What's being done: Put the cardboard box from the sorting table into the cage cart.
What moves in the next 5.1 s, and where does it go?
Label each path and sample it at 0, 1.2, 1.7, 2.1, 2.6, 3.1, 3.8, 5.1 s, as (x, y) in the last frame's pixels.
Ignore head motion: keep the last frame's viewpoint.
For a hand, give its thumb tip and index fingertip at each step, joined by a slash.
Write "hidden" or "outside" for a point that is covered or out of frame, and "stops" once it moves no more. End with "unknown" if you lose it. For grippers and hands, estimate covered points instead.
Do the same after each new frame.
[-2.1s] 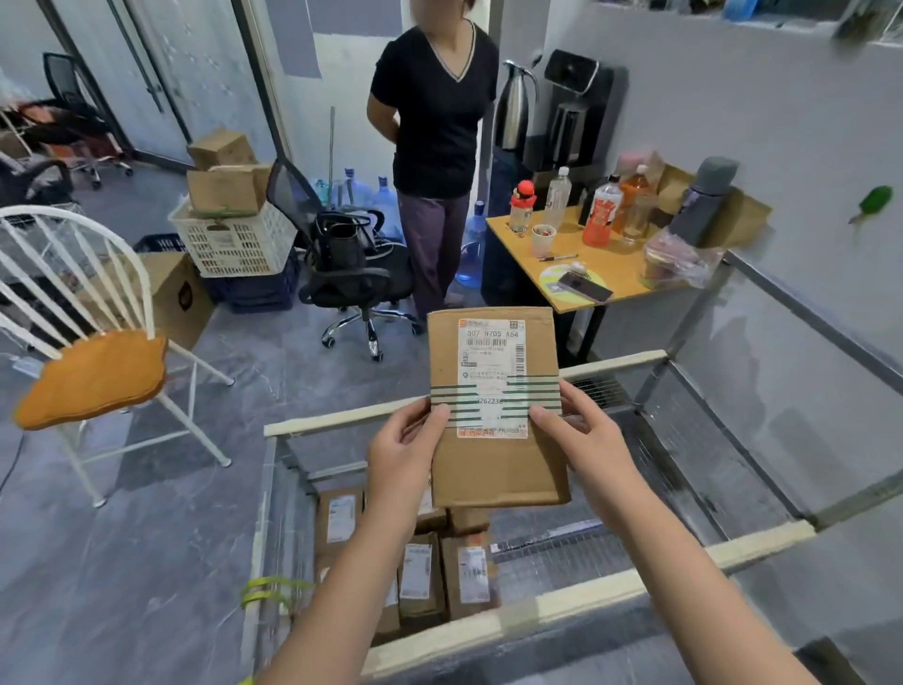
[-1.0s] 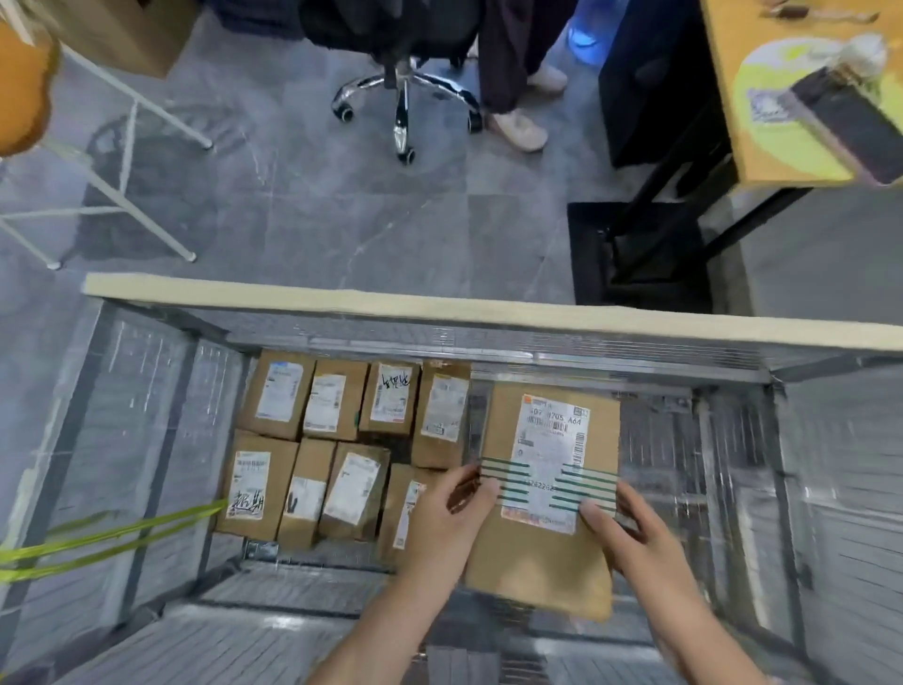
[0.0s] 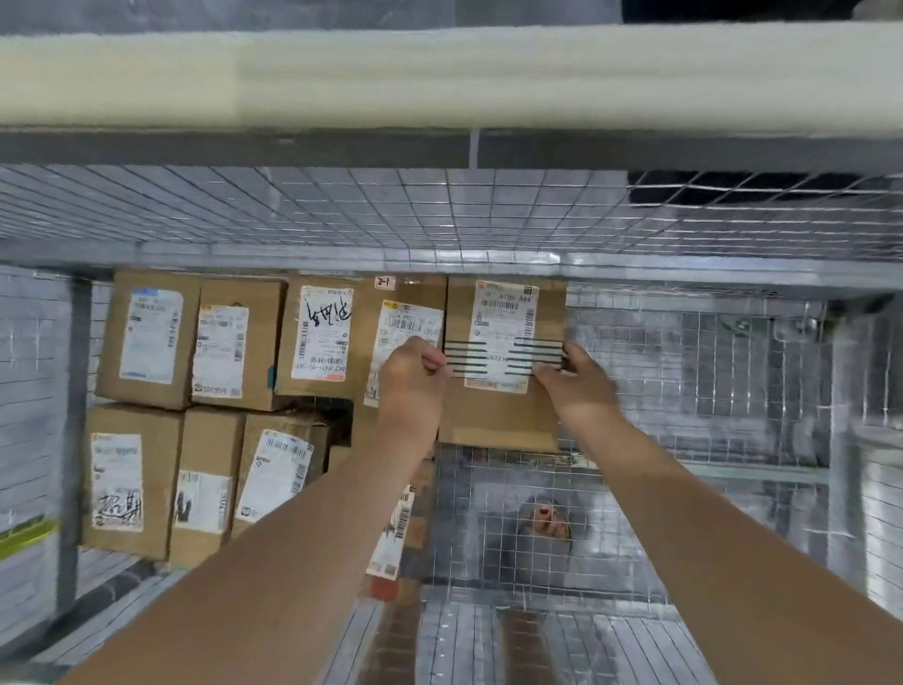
cardboard box with green-striped tape: (504, 363) (489, 380) (489, 380) (489, 380) (489, 380) hidden hidden hidden

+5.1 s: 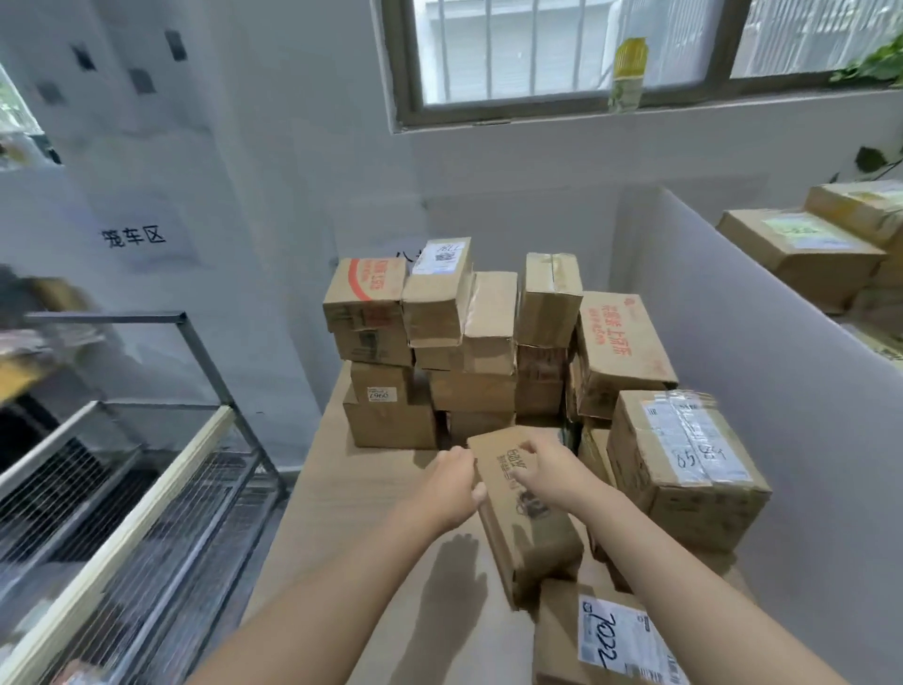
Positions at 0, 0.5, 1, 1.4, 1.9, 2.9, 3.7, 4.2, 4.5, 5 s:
long cardboard box marked 030202: (522, 508) (521, 500) (508, 495) (480, 453) (486, 379) (491, 389) (476, 397) (472, 418) (435, 461) (175, 573)
left hand: (486, 478)/(478, 465) (505, 497)/(498, 493) (496, 497)/(501, 502) (459, 468)/(453, 457) (449, 413)/(431, 385) (498, 414)/(426, 383) (453, 421)/(426, 379) (425, 432)/(413, 405) (402, 469)/(382, 457) (57, 643)/(52, 631)
right hand: (514, 467)/(521, 439) (526, 486)/(529, 462) (524, 486)/(526, 468) (506, 451)/(508, 426) (549, 372)/(532, 342) (527, 384)/(532, 362) (532, 389)/(512, 405) (496, 429)/(494, 402) (453, 452)/(457, 422) (155, 570)/(163, 538)

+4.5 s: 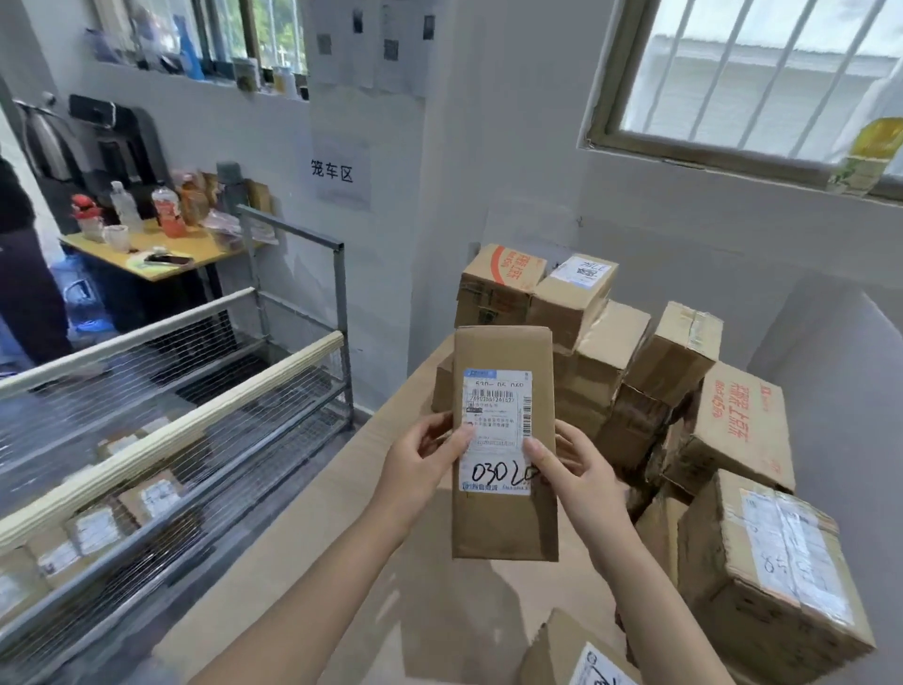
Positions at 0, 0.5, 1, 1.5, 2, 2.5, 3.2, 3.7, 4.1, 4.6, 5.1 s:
long cardboard box marked 030202: (504, 442) (233, 419) outside outside outside outside (88, 386) (162, 429) (175, 438) (186, 454) (191, 465)
left hand: (480, 429)/(462, 415) (198, 429)/(196, 421) outside outside outside outside (72, 396)/(73, 401) (148, 438)/(152, 441) (166, 447)/(165, 448) (178, 467)/(174, 469) (179, 480)/(173, 480)
right hand: (528, 437)/(540, 416) (272, 414)/(282, 396) outside outside outside (20, 291)/(27, 291) (111, 388)/(115, 392) (173, 426)/(184, 433) (184, 437)/(191, 442) (194, 454)/(196, 455) (201, 462)/(207, 461)

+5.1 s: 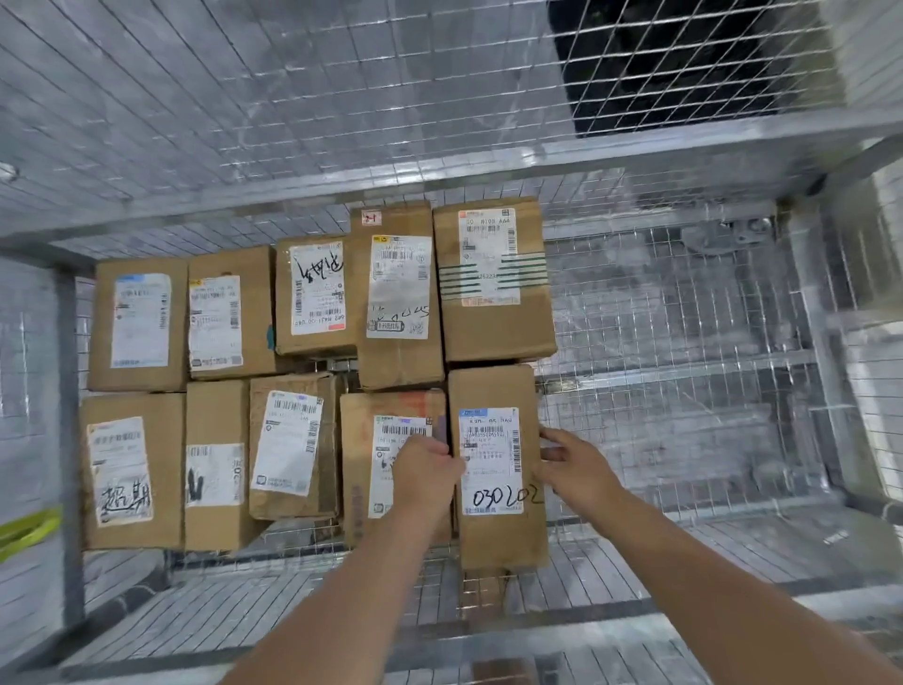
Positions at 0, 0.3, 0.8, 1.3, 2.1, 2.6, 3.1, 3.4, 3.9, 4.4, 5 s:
left hand: (458, 463)/(449, 451) (442, 449)/(442, 440) unknown
right hand: (519, 465)/(532, 432) (552, 456)/(562, 434) unknown

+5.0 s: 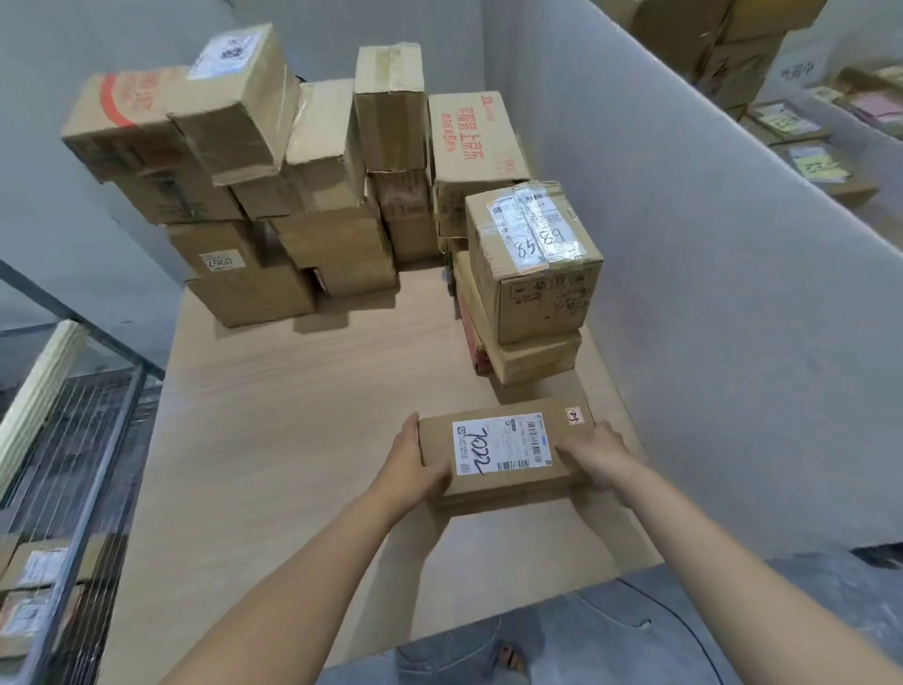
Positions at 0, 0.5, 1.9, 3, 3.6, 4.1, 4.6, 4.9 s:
long cardboard box marked 7022: (505, 451) (375, 446) (373, 187) outside outside outside outside outside
left hand: (448, 465)/(414, 416) (297, 482)/(263, 458) (290, 303)/(289, 295) outside outside outside outside outside
right hand: (560, 439)/(580, 430) (418, 442)/(458, 395) (373, 200)/(386, 177) outside outside outside outside outside

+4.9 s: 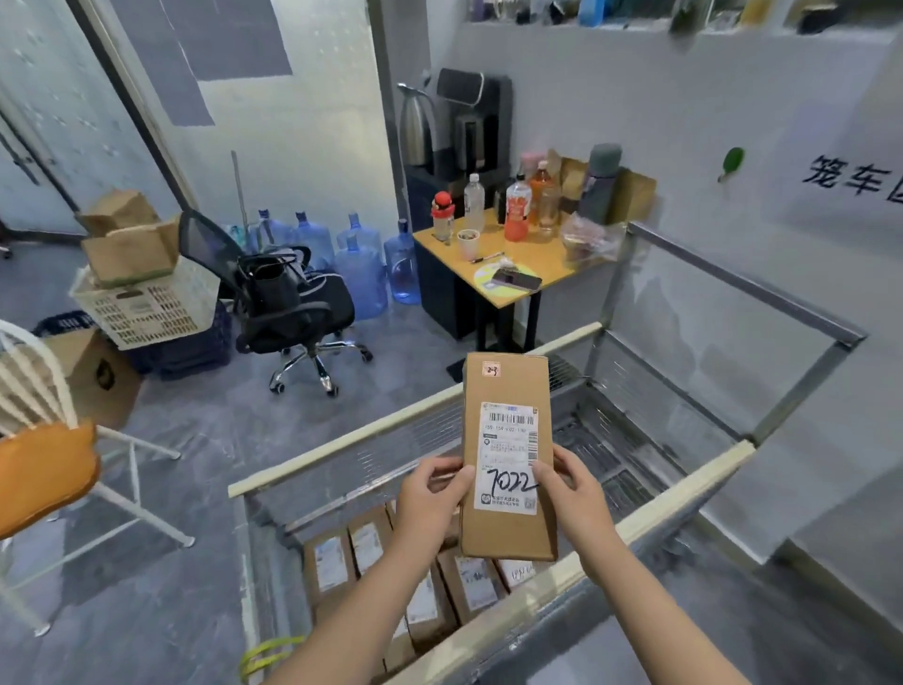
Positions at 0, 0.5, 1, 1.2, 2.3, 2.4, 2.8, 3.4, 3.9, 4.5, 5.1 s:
long cardboard box marked 7022: (508, 456) (535, 396) (537, 421) (542, 436) (518, 469) (517, 469) (519, 473) (519, 473) (519, 473) hidden hidden
left hand: (469, 468)/(464, 462) (509, 402)/(504, 402) (521, 425)/(516, 426) (526, 435)/(522, 436) (515, 480)/(510, 473) (514, 479)/(510, 473) (508, 467)/(514, 467) (510, 356)/(518, 352) (592, 242)/(595, 225) (879, 309)/(883, 269) outside
right hand: (532, 461)/(535, 442) (552, 394)/(558, 384) (550, 416)/(553, 413) (554, 432)/(555, 429) (530, 466)/(524, 457) (531, 468)/(524, 456) (543, 455)/(539, 453) (561, 368)/(562, 361) (656, 276)/(658, 254) outside outside

